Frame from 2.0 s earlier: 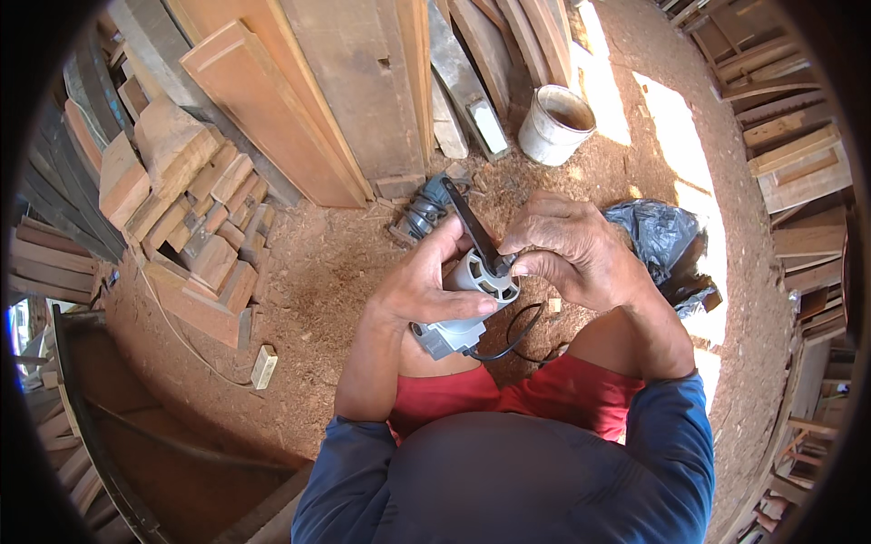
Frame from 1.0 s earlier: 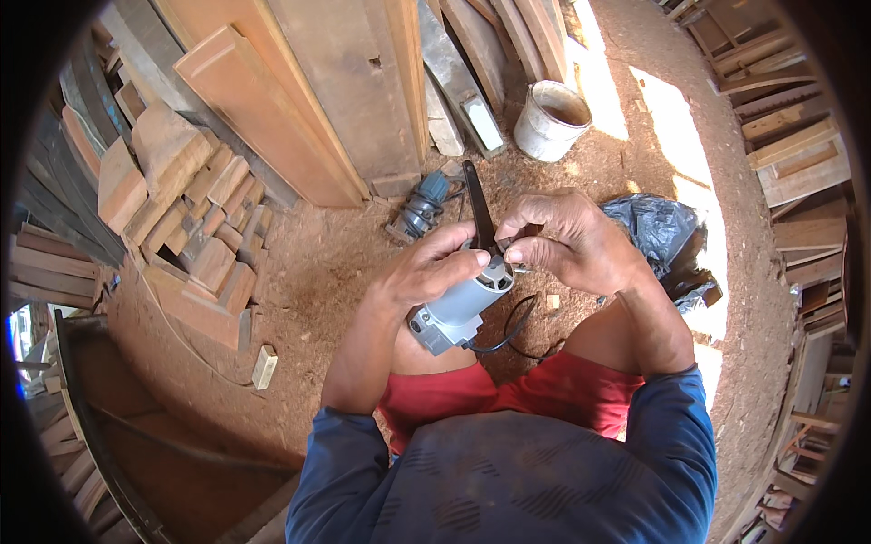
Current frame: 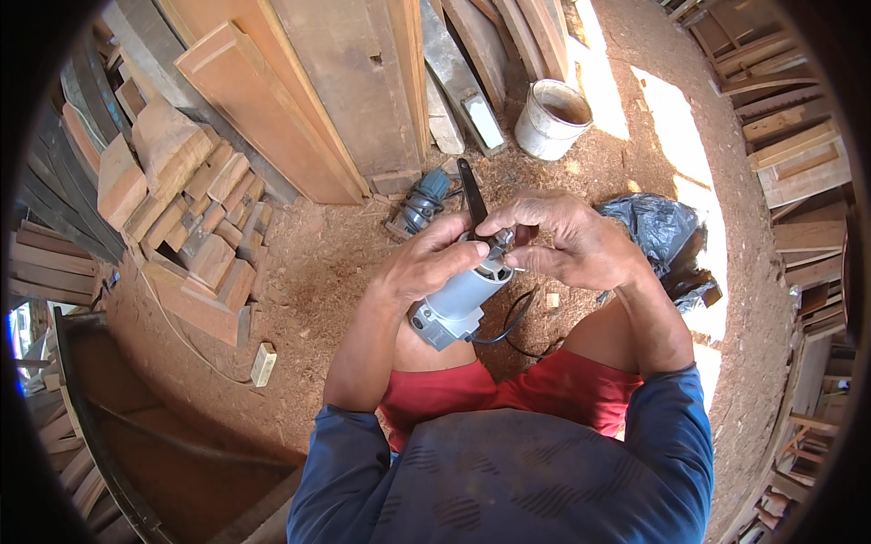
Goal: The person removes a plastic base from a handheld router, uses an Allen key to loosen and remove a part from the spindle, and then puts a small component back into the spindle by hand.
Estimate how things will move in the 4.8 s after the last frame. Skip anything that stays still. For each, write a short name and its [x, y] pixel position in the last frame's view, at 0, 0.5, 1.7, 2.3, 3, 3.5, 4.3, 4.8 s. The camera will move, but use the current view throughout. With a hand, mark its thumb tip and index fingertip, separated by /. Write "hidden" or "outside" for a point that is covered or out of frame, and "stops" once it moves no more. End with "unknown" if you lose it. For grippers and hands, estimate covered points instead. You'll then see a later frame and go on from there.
flat black wrench: [474, 199] [474, 200] [477, 203] hidden hidden hidden [540, 217] [540, 217]
left hand: [480, 249]/[496, 236] [477, 250]/[492, 242] [478, 256]/[497, 239] [479, 259]/[497, 238] [482, 260]/[495, 243] [481, 260]/[495, 241] [486, 301]/[488, 246] [492, 293]/[492, 244]
right hand: [508, 263]/[485, 232] [510, 252]/[494, 223] [504, 266]/[500, 235] [519, 234]/[493, 207] [507, 273]/[490, 244] [506, 275]/[497, 242] [578, 207]/[563, 179] [525, 249]/[509, 229]

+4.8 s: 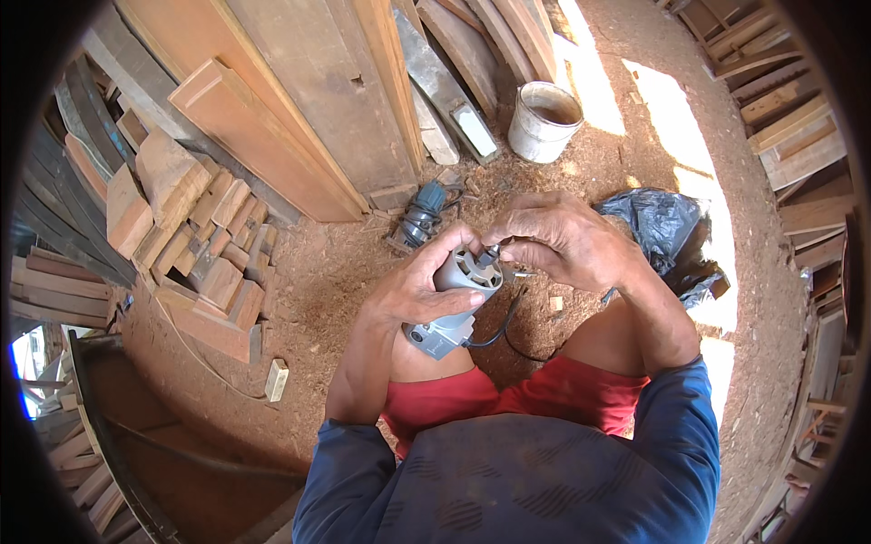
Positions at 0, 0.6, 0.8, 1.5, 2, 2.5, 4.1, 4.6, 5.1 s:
grey handheld router: [453, 299] [448, 294] [444, 288] [442, 283] [436, 284] [419, 285] [371, 314] [482, 299] [493, 309]
flat black wrench: [534, 222] [534, 222] [534, 222] [534, 222] [534, 222] [534, 219] [567, 276] stops
left hand: [480, 303]/[479, 255] [472, 283]/[470, 235] [461, 264]/[458, 225] [455, 252]/[450, 218] [447, 251]/[445, 215] [406, 262]/[405, 221] [337, 298]/[343, 241] [495, 269]/[485, 220] [518, 292]/[503, 247]
right hand: [506, 259]/[488, 240] [549, 210]/[540, 185] [534, 230]/[524, 207] [530, 233]/[522, 211] [554, 182]/[544, 182] [537, 232]/[525, 222] [574, 253]/[566, 245] [524, 195]/[518, 211] [507, 239]/[524, 244]

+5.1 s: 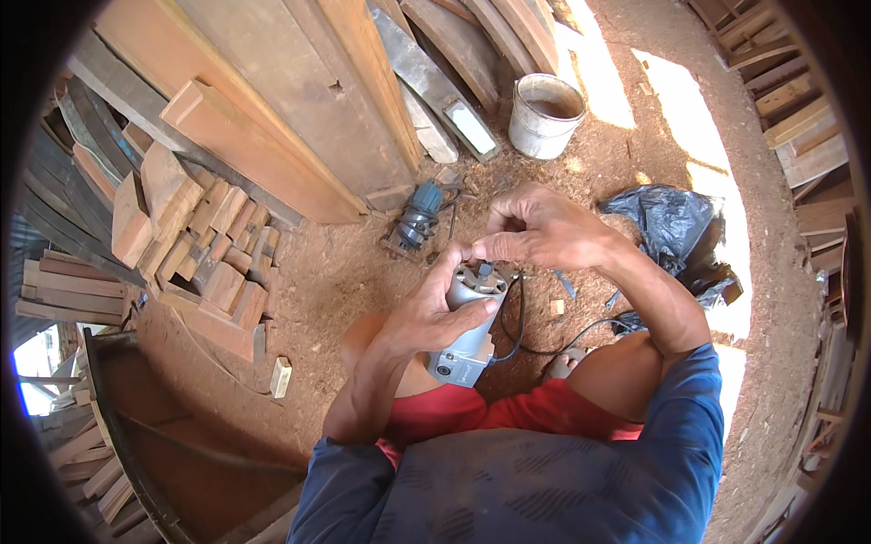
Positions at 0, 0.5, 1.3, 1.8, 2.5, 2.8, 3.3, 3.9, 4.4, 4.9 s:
grey handheld router: [468, 322] [463, 327] [465, 325] [474, 308] [541, 301] [560, 301] [553, 295] [549, 291] stops
flat black wrench: [565, 283] [565, 283] [565, 283] [565, 283] [602, 278] [613, 277] [578, 329] [583, 303] [578, 302] [602, 294]
small metal router bit: hidden [479, 263] [483, 255] [496, 239] [577, 274] [592, 275] [590, 285] hidden hidden hidden
left hand: [494, 306]/[482, 256] [490, 308]/[478, 263] [487, 309]/[480, 258] [497, 281]/[492, 247] [573, 295]/[564, 271] [588, 297]/[580, 275] [582, 301]/[582, 281] [570, 295]/[574, 278] stops
right hand: [477, 251]/[502, 254] [481, 264]/[480, 260] [490, 238]/[486, 241] [562, 212]/[559, 218] [569, 307]/[569, 303] [599, 288]/[593, 284] [573, 342]/[565, 340] [574, 336]/[580, 329] [570, 336]/[579, 323] [601, 310]/[606, 310]

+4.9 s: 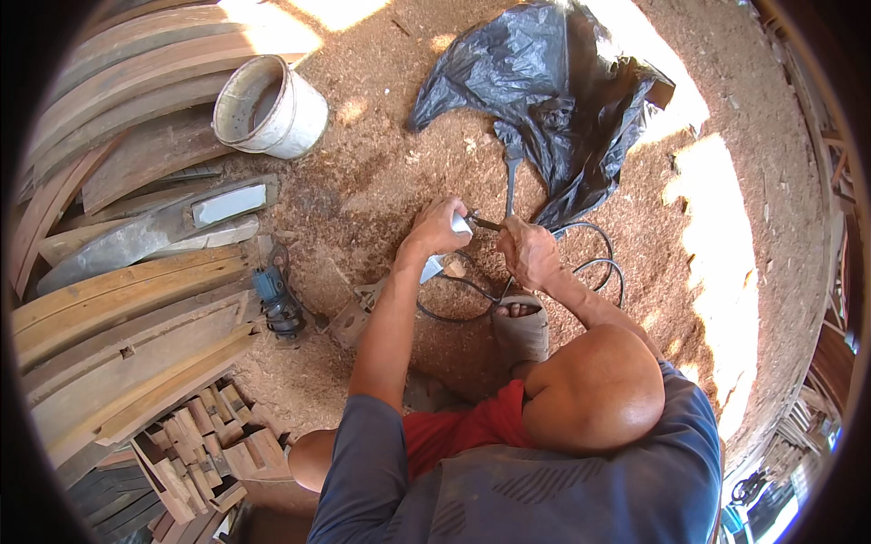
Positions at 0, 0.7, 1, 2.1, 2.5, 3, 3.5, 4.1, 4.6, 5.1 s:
grey handheld router: [441, 245] [437, 262] [433, 279] [316, 461] [321, 464] [318, 464] [321, 468] [319, 469] [318, 464] [321, 462]
flat black wrench: [489, 226] [499, 248] stops
small metal router bit: hidden [456, 214] [426, 203] [262, 436] [266, 443] [262, 448] [266, 434] [262, 442] [265, 431] [266, 431]
left hand: [467, 238]/[460, 213] [460, 246]/[440, 207] [454, 260]/[421, 206] [319, 460]/[268, 415] [328, 467]/[282, 417] [325, 469]/[277, 415] [321, 470]/[278, 415] [321, 472]/[276, 419] [319, 468]/[277, 413] [321, 463]/[277, 412]
right hand: [503, 237]/[509, 232] [490, 219]/[485, 212] [475, 192]/[465, 183] [253, 439]/[261, 425] [258, 444]/[262, 434] [253, 449]/[259, 440] [255, 438]/[269, 426] [252, 444]/[259, 434] [257, 438]/[263, 419] [257, 435]/[267, 422]

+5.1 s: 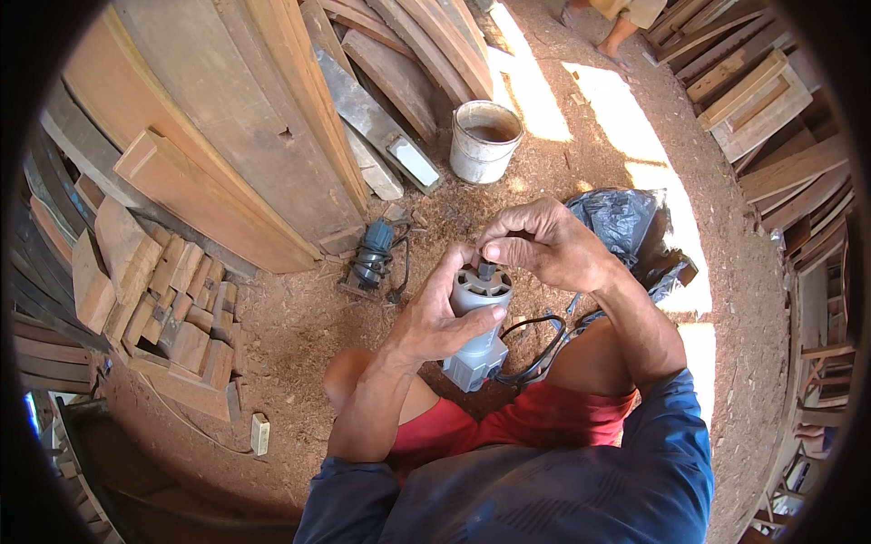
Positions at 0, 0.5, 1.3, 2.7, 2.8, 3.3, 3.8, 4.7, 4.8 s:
grey handheld router: [478, 325] [469, 316] [499, 304] [502, 310] stops
flat black wrench: hidden [561, 324] [542, 321] [533, 316] stops
small metal router bit: [486, 260] [475, 246] [530, 275] [531, 293] [532, 293] [534, 291] hidden hidden hidden
left hand: [503, 312]/[490, 261] [491, 298]/[475, 254] [527, 300]/[518, 276] [523, 312]/[520, 290] [523, 311]/[520, 289] [524, 307]/[521, 286] [521, 307]/[519, 287] [521, 309]/[521, 282] [520, 308]/[521, 280]
right hand: [486, 254]/[486, 258] [550, 194]/[532, 194] [548, 337]/[547, 338] [549, 330]/[552, 317] [547, 327]/[551, 316] [532, 321]/[534, 321] [533, 316]/[533, 319] [532, 313]/[530, 313] [533, 313]/[532, 311]

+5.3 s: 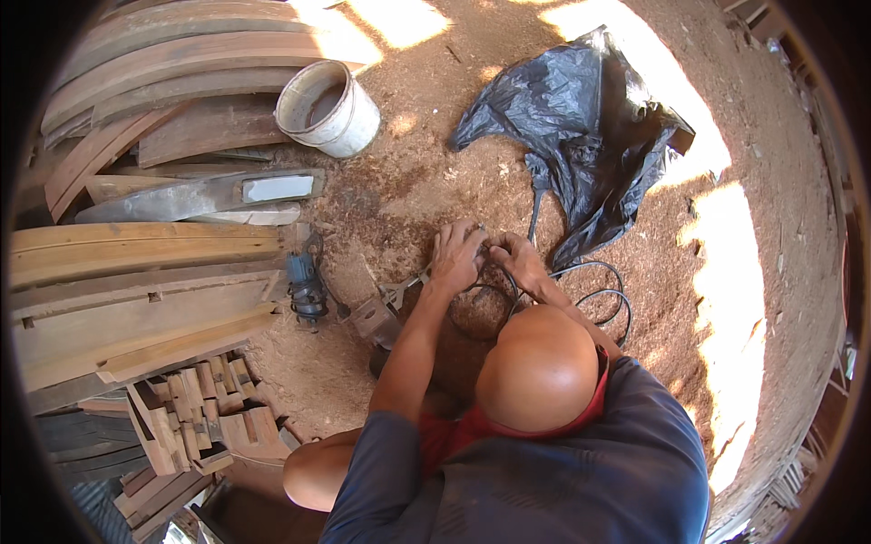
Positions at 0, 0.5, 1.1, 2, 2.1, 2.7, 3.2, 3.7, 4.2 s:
flat black wrench: [485, 242] [478, 236] [455, 234] [445, 221] stops
dark open-ended wrench: [535, 215] [541, 198] [513, 234] [507, 231] [508, 227] [498, 228] [509, 240] [488, 225] [487, 224]
left hand: [480, 258]/[480, 233] [484, 254]/[484, 244] [466, 233]/[459, 225] [455, 224]/[449, 221] stops
right hand: [494, 250]/[495, 249] [533, 219]/[539, 216] [528, 250]/[528, 240] [518, 246]/[517, 247] [519, 241]/[517, 244] [514, 238]/[509, 244] [526, 248]/[526, 246] [489, 231]/[478, 222] [488, 230]/[477, 224]

